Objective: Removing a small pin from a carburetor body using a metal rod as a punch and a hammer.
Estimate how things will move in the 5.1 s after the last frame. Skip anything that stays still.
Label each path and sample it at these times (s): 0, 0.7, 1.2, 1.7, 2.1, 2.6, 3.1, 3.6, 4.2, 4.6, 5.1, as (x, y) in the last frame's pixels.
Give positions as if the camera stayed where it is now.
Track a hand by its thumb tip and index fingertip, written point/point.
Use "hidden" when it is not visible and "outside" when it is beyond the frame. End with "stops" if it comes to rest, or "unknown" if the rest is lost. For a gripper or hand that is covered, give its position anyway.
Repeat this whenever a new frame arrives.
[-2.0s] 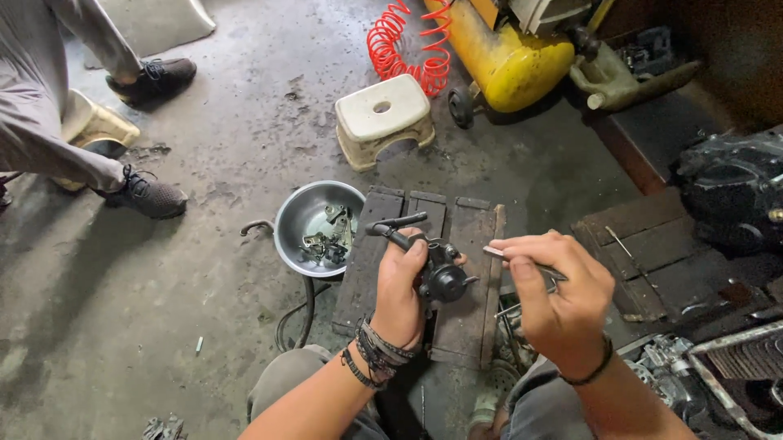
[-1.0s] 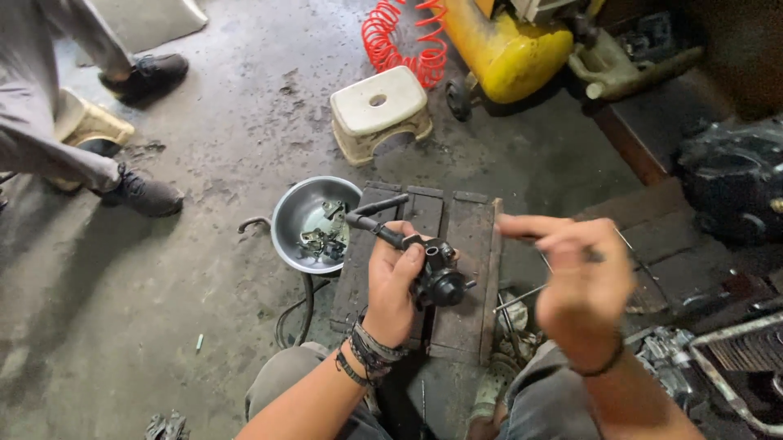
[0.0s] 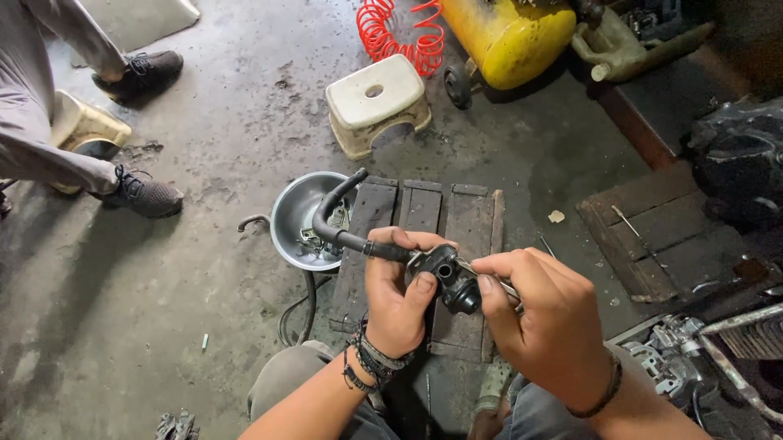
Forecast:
black carburetor body with rubber hose: (448, 276) (455, 284) (463, 275) (464, 272) (475, 277) (479, 285) (476, 298) (461, 283) (457, 285) (464, 298) (462, 298)
metal punch rod: (492, 280) (477, 275) (513, 281) (500, 265) (507, 264) (511, 267) (509, 273) (497, 255) (495, 259) (499, 272) (495, 274)
left hand: (433, 278)/(411, 243) (436, 294)/(413, 257) (442, 284)/(424, 247) (466, 296)/(421, 256) (465, 303)/(455, 230) (473, 308)/(475, 252) (478, 321)/(478, 283) (464, 303)/(460, 265) (460, 302)/(447, 236) (467, 316)/(454, 249) (466, 319)/(455, 249)
right hand: (488, 284)/(482, 273) (488, 304)/(480, 274) (510, 303)/(539, 252) (527, 267)/(522, 217) (544, 244)/(535, 208) (553, 244)/(523, 223) (538, 255)/(527, 217) (532, 244)/(503, 218) (509, 264)/(504, 269) (505, 277)/(508, 270) (498, 278)/(508, 281)

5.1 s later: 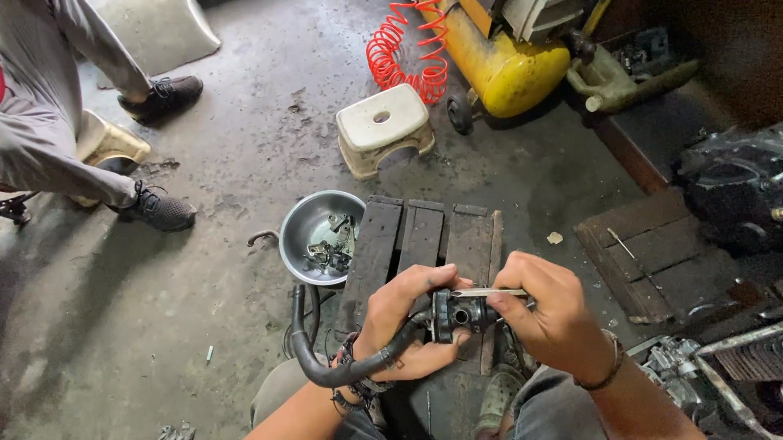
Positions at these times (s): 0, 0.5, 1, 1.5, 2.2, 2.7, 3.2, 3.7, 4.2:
black carburetor body with rubber hose: (456, 315) (456, 323) (455, 315) (453, 317) (452, 312) (443, 307) (452, 327) (460, 323) (432, 265)
metal punch rod: (488, 292) (491, 299) (485, 293) (493, 295) (492, 285) (481, 282) (487, 302) (495, 298) (512, 249)
left hand: (460, 335)/(450, 268) (463, 340)/(449, 276) (461, 328)/(450, 277) (459, 335)/(460, 286) (462, 337)/(458, 295) (449, 324)/(422, 260) (459, 340)/(436, 297) (462, 339)/(436, 279) (418, 256)/(421, 242)
right hand: (492, 297)/(501, 300) (491, 308)/(494, 301) (490, 298)/(495, 303) (488, 299)/(498, 302) (514, 301)/(495, 250) (502, 298)/(497, 292) (509, 303)/(517, 320) (505, 301)/(512, 307) (512, 253)/(514, 250)

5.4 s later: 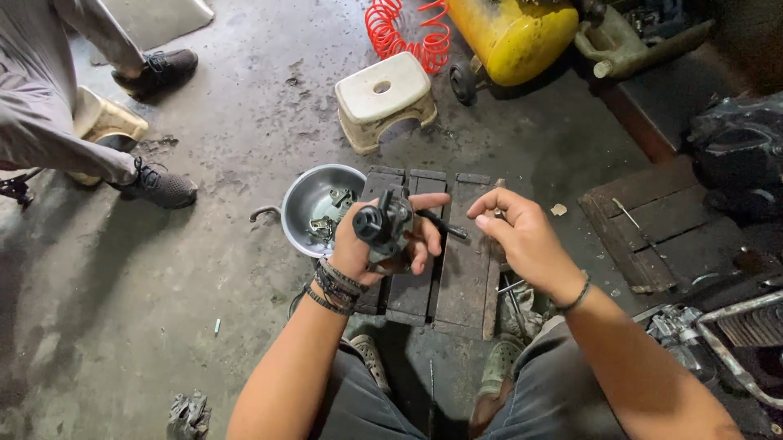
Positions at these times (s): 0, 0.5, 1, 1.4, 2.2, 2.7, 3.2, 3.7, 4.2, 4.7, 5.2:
black carburetor body with rubber hose: (385, 225) (392, 217) (406, 210) (423, 223) (444, 229) (436, 228) (423, 221) (426, 226) stops
metal punch rod: (494, 213) (488, 236) hidden hidden (536, 198) (511, 211) (479, 224) (472, 229) (468, 223) (473, 229) (456, 239)
left hand: (397, 206)/(441, 193) (395, 197)/(454, 196) (369, 178)/(413, 199) (438, 240)/(419, 204) (460, 246)/(449, 201) (434, 220)/(436, 199) (411, 220)/(423, 194) (406, 229)/(423, 196) (423, 238)/(426, 196) (422, 245)/(423, 197) (416, 250)/(420, 200)
right hand: (482, 222)/(473, 215) (476, 246)/(482, 246) (519, 233)/(522, 235) (530, 222)/(535, 222) (532, 206)/(523, 196) (500, 216)/(493, 196) (476, 228)/(491, 222) (469, 229)/(465, 226) (469, 224)/(458, 217) (473, 226)/(461, 224) (449, 240)/(442, 231)

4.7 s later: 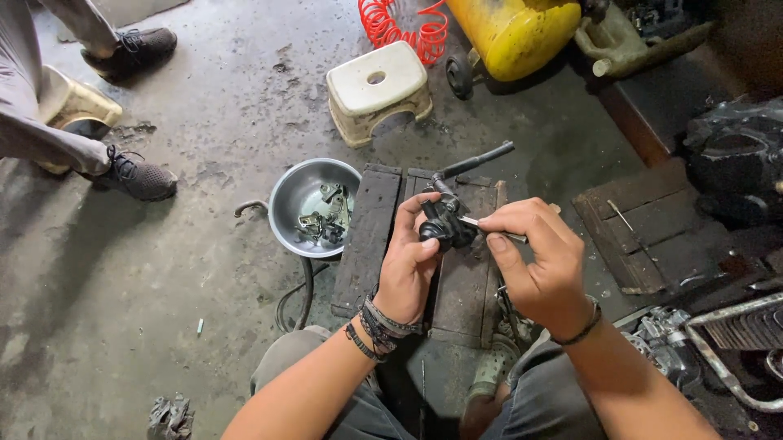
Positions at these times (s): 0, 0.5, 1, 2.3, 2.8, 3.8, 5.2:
black carburetor body with rubber hose: (445, 226) (440, 227) (441, 225) (449, 220) (446, 218) (446, 220) (410, 222)
metal punch rod: (493, 229) (476, 240) (480, 236) (480, 223) (475, 222) (477, 228) (520, 214)
left hand: (434, 243)/(435, 193) (427, 248)/(432, 197) (438, 250)/(433, 198) (477, 246)/(433, 199) (475, 245)/(432, 204) (472, 246)/(431, 200) (378, 234)/(411, 188)
right hand: (493, 226)/(479, 224) (469, 240)/(459, 231) (473, 235)/(464, 229) (471, 226)/(467, 207) (463, 226)/(464, 202) (462, 231)/(484, 225) (526, 209)/(518, 218)

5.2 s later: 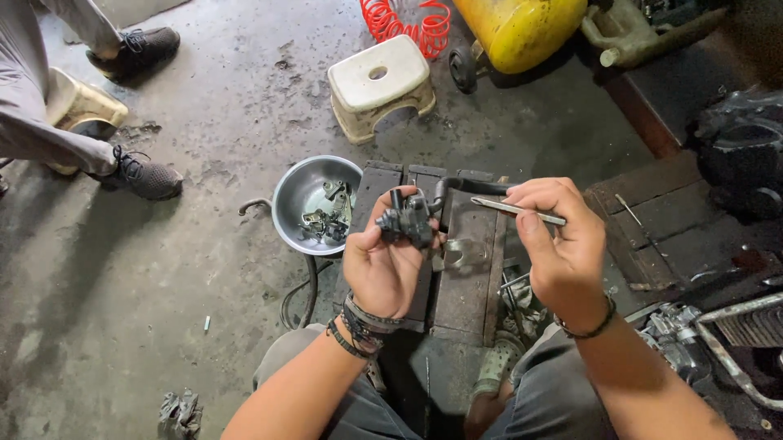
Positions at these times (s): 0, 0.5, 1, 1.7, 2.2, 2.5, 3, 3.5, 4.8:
black carburetor body with rubber hose: (407, 220) (409, 226) (411, 229) (423, 232) (463, 239) (467, 228) (468, 225) (460, 222) (457, 223)
metal punch rod: (519, 211) (510, 226) (486, 227) (500, 225) (511, 227) (507, 223) (506, 223) (498, 218) (492, 216)
left hand: (375, 232)/(409, 186) (369, 227)/(420, 194) (369, 225)/(426, 199) (392, 233)/(431, 199) (453, 256)/(458, 204) (473, 258)/(463, 204) (477, 254)/(462, 204) (478, 243)/(454, 198) (483, 249)/(441, 203)
right hand: (524, 207)/(516, 215) (511, 224)/(506, 228) (485, 229)/(480, 221) (495, 227)/(498, 221) (506, 229)/(505, 217) (501, 232)/(502, 215) (501, 231)/(499, 213) (493, 220)/(484, 209) (488, 217)/(486, 209)

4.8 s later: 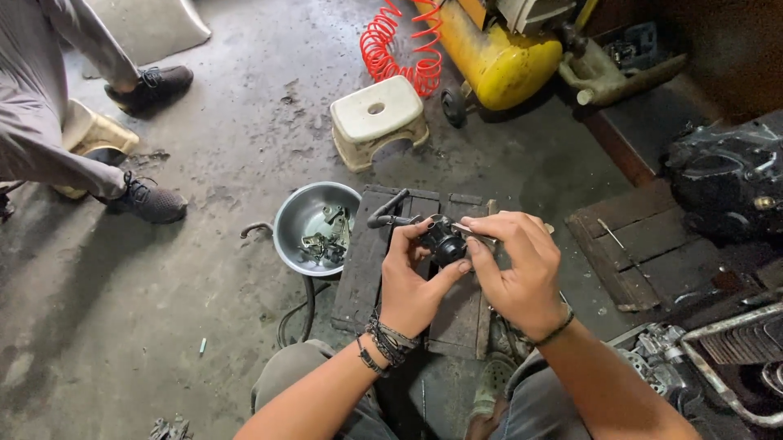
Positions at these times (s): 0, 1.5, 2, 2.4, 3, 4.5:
black carburetor body with rubber hose: (444, 242) (445, 247) (439, 286) (434, 316) (423, 321) (428, 314)
metal punch rod: (475, 233) (475, 230) (457, 266) (438, 299) hidden hidden
left hand: (468, 266)/(429, 223) (404, 281)/(402, 248) (431, 342)/(416, 344) (426, 337)/(412, 289) (449, 349)/(417, 307) (449, 323)/(434, 279)
right hand: (471, 235)/(469, 227) (467, 243)/(465, 223) (455, 279)/(445, 270) (440, 303)/(439, 306) (429, 317)/(427, 310) (433, 315)/(435, 301)

